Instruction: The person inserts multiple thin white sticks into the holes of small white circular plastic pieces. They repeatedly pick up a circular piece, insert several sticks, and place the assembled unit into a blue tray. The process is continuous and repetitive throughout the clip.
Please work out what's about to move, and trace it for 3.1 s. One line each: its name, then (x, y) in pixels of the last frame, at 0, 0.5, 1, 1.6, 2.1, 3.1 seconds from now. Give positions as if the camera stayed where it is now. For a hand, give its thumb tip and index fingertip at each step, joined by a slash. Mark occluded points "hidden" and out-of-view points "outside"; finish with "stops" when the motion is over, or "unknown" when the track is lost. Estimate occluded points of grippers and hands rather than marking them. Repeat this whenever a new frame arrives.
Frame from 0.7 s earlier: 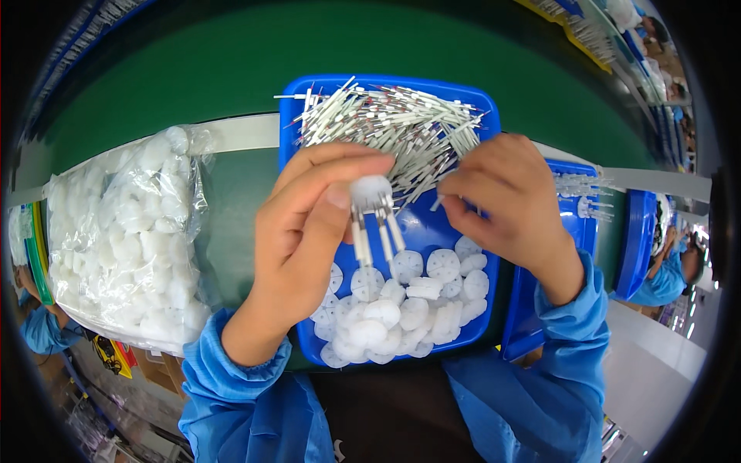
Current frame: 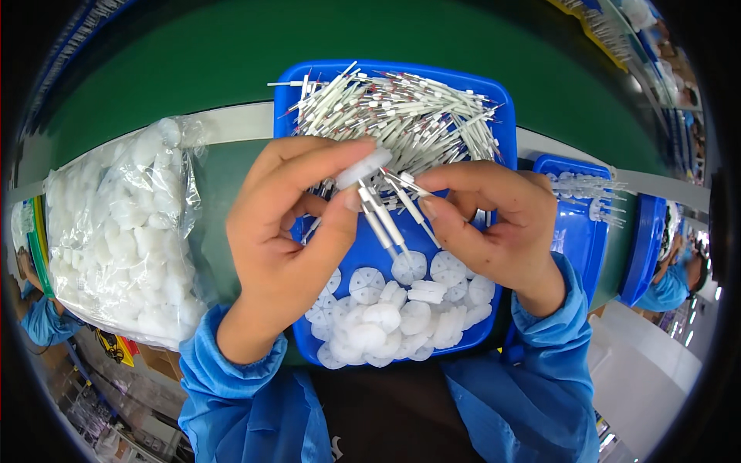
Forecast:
white round plastic disc with sticks: (364, 169) (381, 181) (382, 196) (387, 210) (400, 216) (410, 232)
left hand: (348, 196)/(363, 150) (362, 205)/(379, 161) (370, 224)/(380, 175) (386, 231)/(390, 180) (391, 236)/(404, 187) (377, 239)/(408, 206)
right hand: (422, 206)/(419, 181) (420, 195)/(435, 180) (415, 210)/(424, 186) (417, 219)/(414, 174) (415, 230)/(420, 188) (447, 242)/(446, 229)

